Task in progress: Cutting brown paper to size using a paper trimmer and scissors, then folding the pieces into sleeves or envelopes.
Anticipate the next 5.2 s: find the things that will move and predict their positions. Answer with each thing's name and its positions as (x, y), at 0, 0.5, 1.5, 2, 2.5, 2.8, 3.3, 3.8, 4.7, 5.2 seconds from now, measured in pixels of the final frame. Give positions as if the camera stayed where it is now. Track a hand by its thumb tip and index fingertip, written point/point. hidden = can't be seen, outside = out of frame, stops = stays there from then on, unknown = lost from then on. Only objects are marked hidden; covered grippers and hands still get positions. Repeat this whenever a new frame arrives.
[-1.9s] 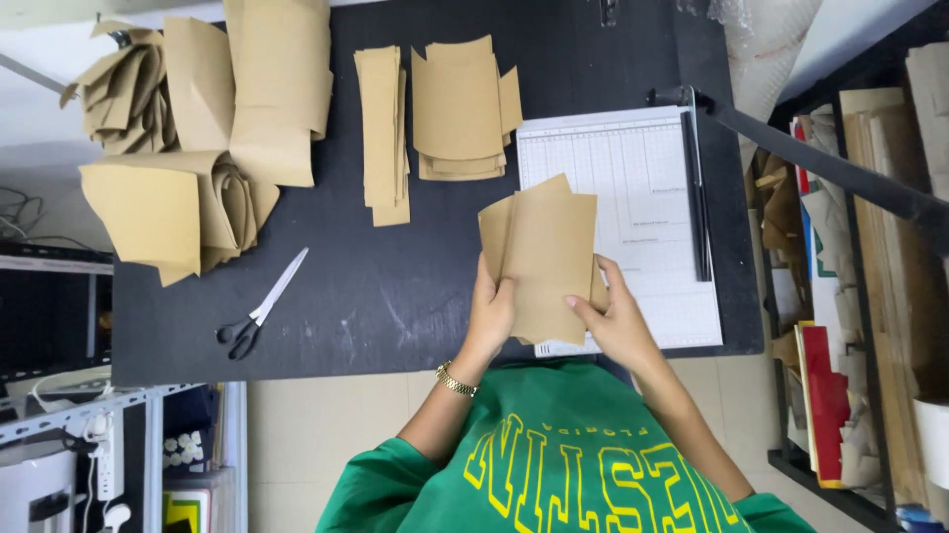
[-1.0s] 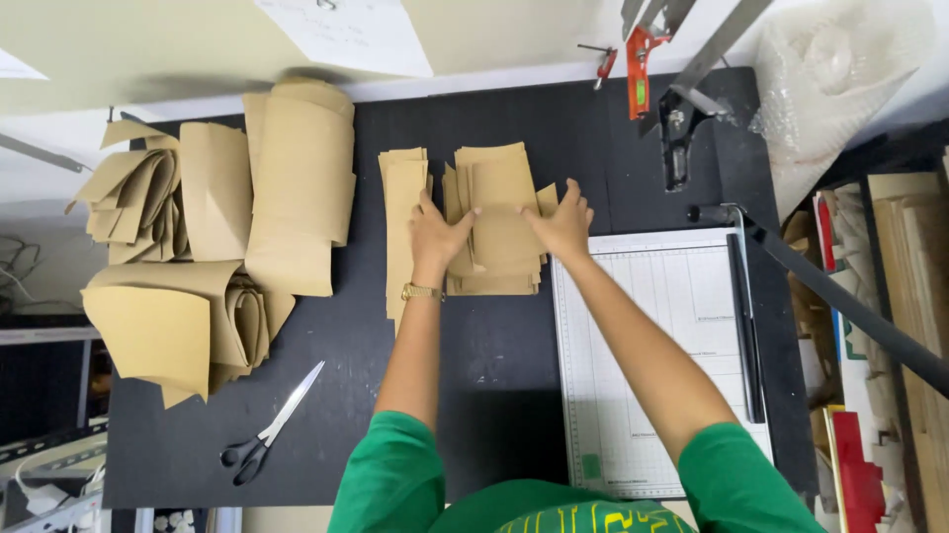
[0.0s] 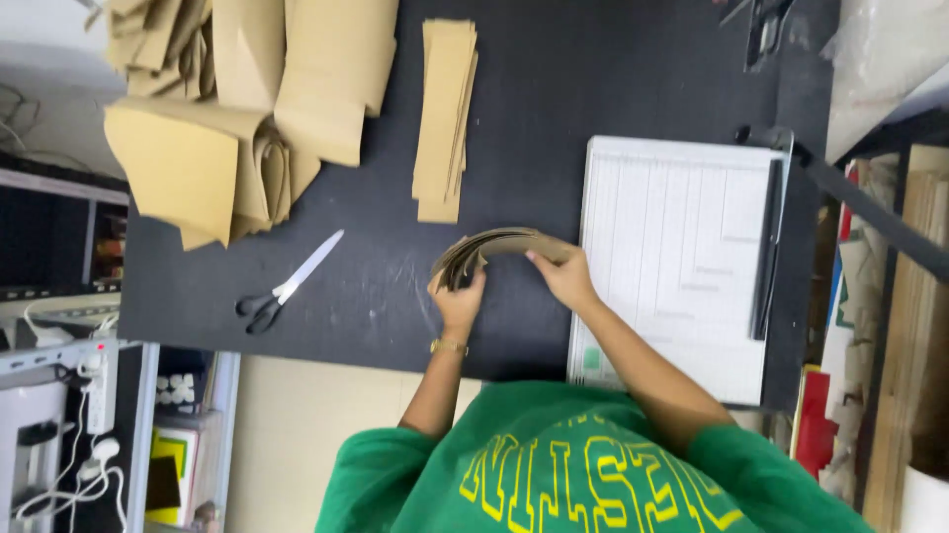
stack of cut brown paper: (497, 249) (503, 279) (501, 311) (506, 303) (508, 306) (505, 300) (503, 296) (509, 277) (535, 326) (574, 320)
small brown paper rectangle: hidden hidden (558, 309) (632, 288) (526, 303) (522, 286) (512, 291) hidden hidden hidden
left hand: (481, 267)/(467, 256) (485, 302)/(475, 285) (500, 321)/(462, 298) (498, 325)/(459, 296) (498, 314)/(460, 294) (490, 309)/(457, 293) (491, 325)/(470, 297) (491, 300)/(482, 287) (493, 304)/(517, 307) (534, 332)/(492, 300)
right hand: (525, 253)/(530, 242) (556, 285)/(554, 275) (578, 299)/(573, 292) (702, 277)/(694, 270) (525, 258)/(513, 252) (549, 265)/(581, 219) (516, 287)/(530, 264) (513, 289)/(532, 258) (547, 347)/(537, 315) (576, 341)/(583, 323)

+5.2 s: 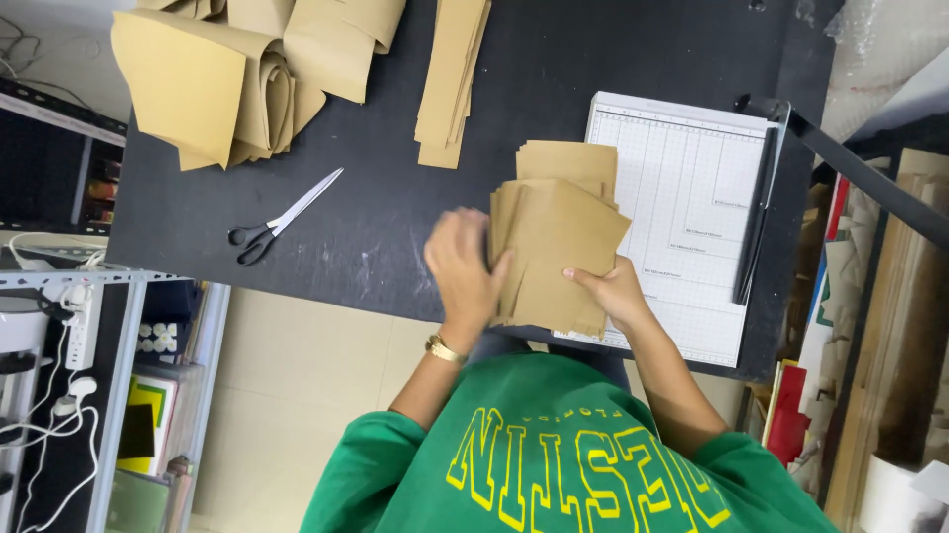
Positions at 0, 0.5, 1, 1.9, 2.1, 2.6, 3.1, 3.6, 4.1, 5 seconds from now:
stack of cut brown paper: (558, 240) (565, 283) (552, 373) (590, 261) (577, 254) (584, 266) (606, 273) (611, 285) (622, 266) (619, 162)
left hand: (518, 256)/(480, 218) (582, 313)/(585, 255) (572, 334)/(558, 374) (500, 265)/(489, 199) (526, 274)/(515, 236) (530, 303)/(524, 279) (566, 316)/(553, 278) (562, 310)/(557, 274) (597, 273)/(604, 255) (561, 212)/(559, 204)
right hand: (559, 274)/(567, 260) (572, 325)/(573, 299) (569, 411)/(560, 373) (589, 293)/(591, 270) (579, 291)/(587, 268) (596, 295)/(620, 256) (617, 294)/(669, 247) (609, 334)/(630, 315) (632, 288)/(646, 280) (611, 248)/(633, 231)

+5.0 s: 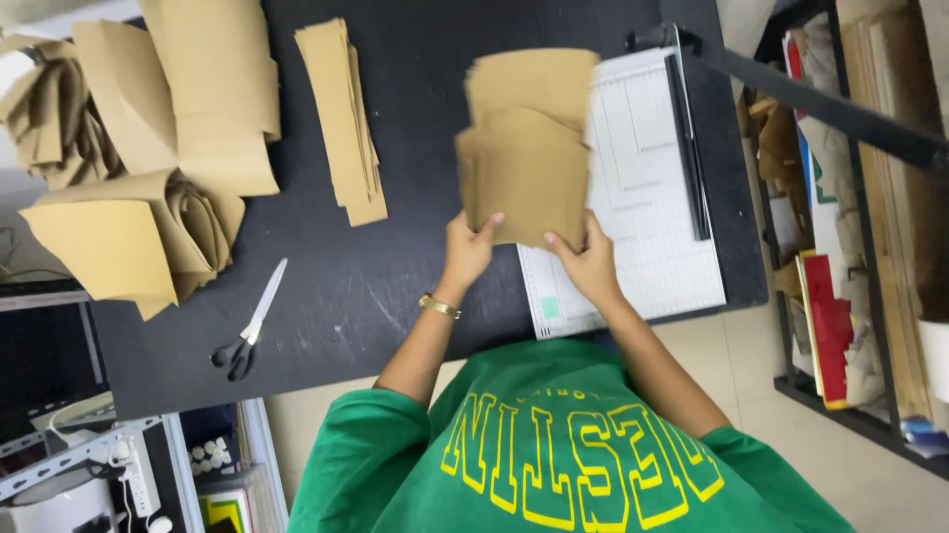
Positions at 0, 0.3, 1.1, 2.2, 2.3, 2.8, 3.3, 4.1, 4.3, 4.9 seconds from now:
stack of cut brown paper: (526, 148) (427, 82) (432, 75) stops
square brown paper sheet: (101, 249) (101, 249) (101, 249) outside (42, 267) (535, 274) (672, 286) (701, 156) (696, 132) (682, 104)
left hand: (496, 214)/(492, 206) (419, 138)/(412, 121) (397, 162)/(366, 155) (36, 326)/(38, 311) (107, 313)/(105, 307) (471, 291)/(482, 299) (607, 269)/(626, 274) (670, 201)/(660, 144) (663, 177)/(655, 120) (656, 147)/(649, 85)
right hand: (551, 233)/(567, 208) (546, 238)/(542, 225) (569, 256)/(562, 255) (454, 258)/(449, 254) (431, 261)/(422, 257) (612, 262)/(625, 245) (721, 319)/(727, 301) (764, 173)/(762, 176) (756, 147)/(756, 147) (746, 120)/(747, 105)

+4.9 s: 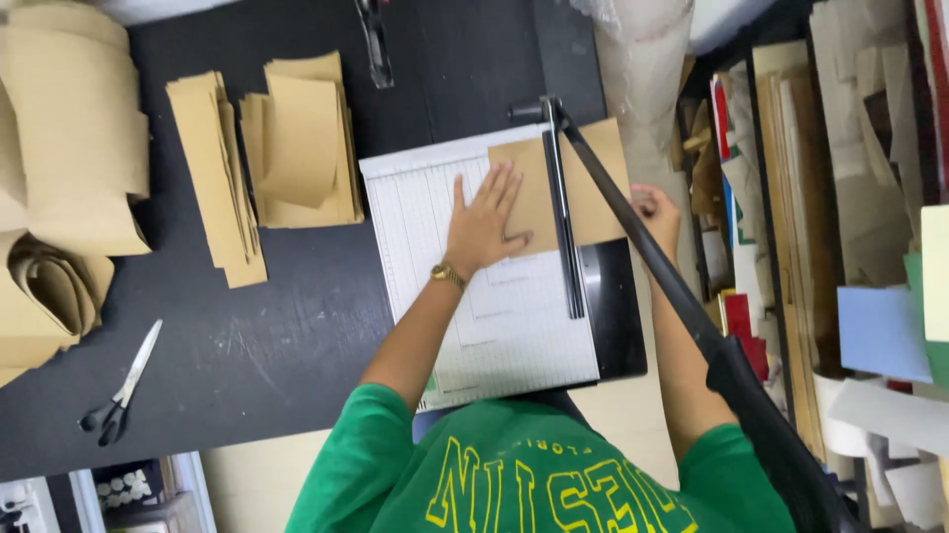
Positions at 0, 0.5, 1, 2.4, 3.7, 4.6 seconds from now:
square brown paper sheet: (560, 187) (567, 185) (561, 196) (553, 210) (409, 299) (301, 142)
black paper trimmer blade arm: (675, 289) (675, 289) (676, 340) (712, 320) (513, 165) (513, 165)
left hand: (530, 233)/(522, 171) (536, 232)/(526, 170) (535, 237)/(522, 176) (529, 244)/(516, 185) (368, 326)/(367, 303) (283, 211)/(286, 207)
right hand: (632, 197)/(633, 182) (668, 197)/(677, 179) (663, 434)/(720, 358) (830, 416)/(844, 424) (454, 323)/(462, 302) (339, 155)/(355, 124)

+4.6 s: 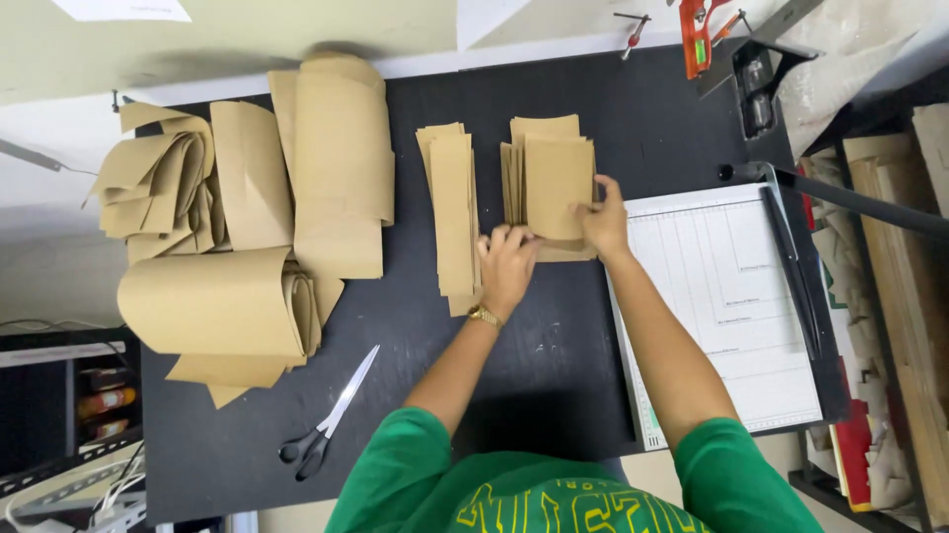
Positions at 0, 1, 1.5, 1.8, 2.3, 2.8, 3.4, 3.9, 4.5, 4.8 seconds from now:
square brown paper sheet: (559, 188) (556, 217) stops
curled bundle of brown paper: (220, 306) (220, 306) (225, 303) (234, 315) (243, 319) stops
creased brown paper sheet: hidden hidden hidden hidden hidden hidden (293, 172) (547, 376) (565, 413) (565, 418)
curved brown paper piece: hidden hidden hidden hidden hidden hidden hidden (539, 376) (549, 398) (538, 393)
left hand: (535, 248)/(540, 244) (359, 283)/(314, 263) (248, 311)/(226, 304) (248, 335)/(244, 342) (359, 255)/(342, 243) (328, 175)/(324, 187) (306, 267)/(289, 256) (497, 442)/(502, 438) (520, 432)/(503, 383) (514, 414)/(498, 372)
right hand: (576, 202)/(593, 176) (684, 309)/(683, 298) (765, 383)/(765, 375) (751, 390)/(748, 380) (730, 402)/(726, 390) (789, 452)/(788, 444) (731, 410)/(725, 400) (607, 368)/(600, 357) (622, 447)/(615, 445) (582, 478)/(583, 461)

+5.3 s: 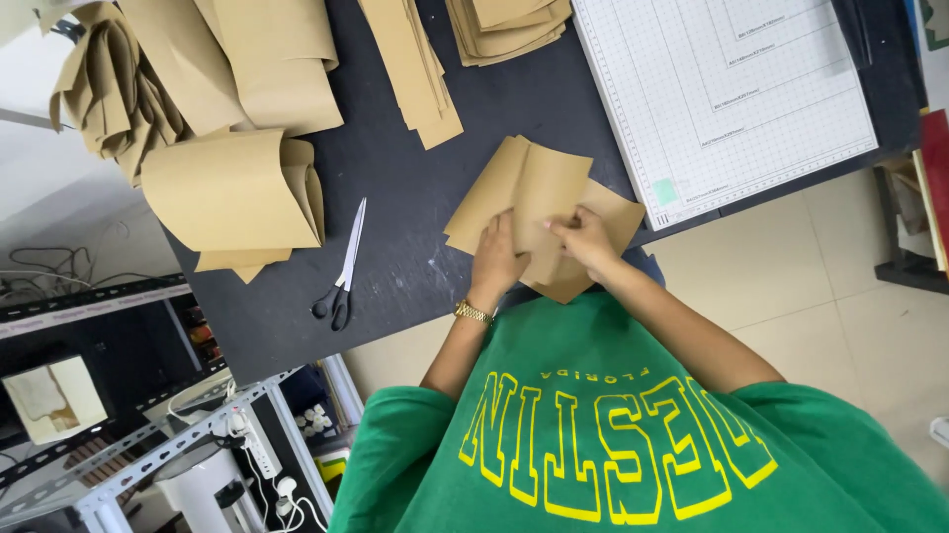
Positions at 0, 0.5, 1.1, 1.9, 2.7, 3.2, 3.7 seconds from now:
creased brown paper sheet: (601, 234) (601, 234) (601, 234) (601, 234) (601, 234) (557, 79) outside
wide brown paper piece: (486, 195) (500, 188) (478, 151) outside hidden hidden hidden
curved brown paper piece: (546, 207) (568, 198) (625, 155) (667, 151) outside outside outside
left hand: (529, 256)/(513, 210) (488, 208)/(450, 175) (459, 179)/(447, 165) outside outside (438, 424)/(427, 399) (677, 202)/(720, 151)
right hand: (543, 220)/(562, 212) (560, 200)/(568, 194) (628, 159)/(623, 155) (665, 165)/(665, 163) outside (570, 231)/(564, 207) (687, 230)/(679, 222)

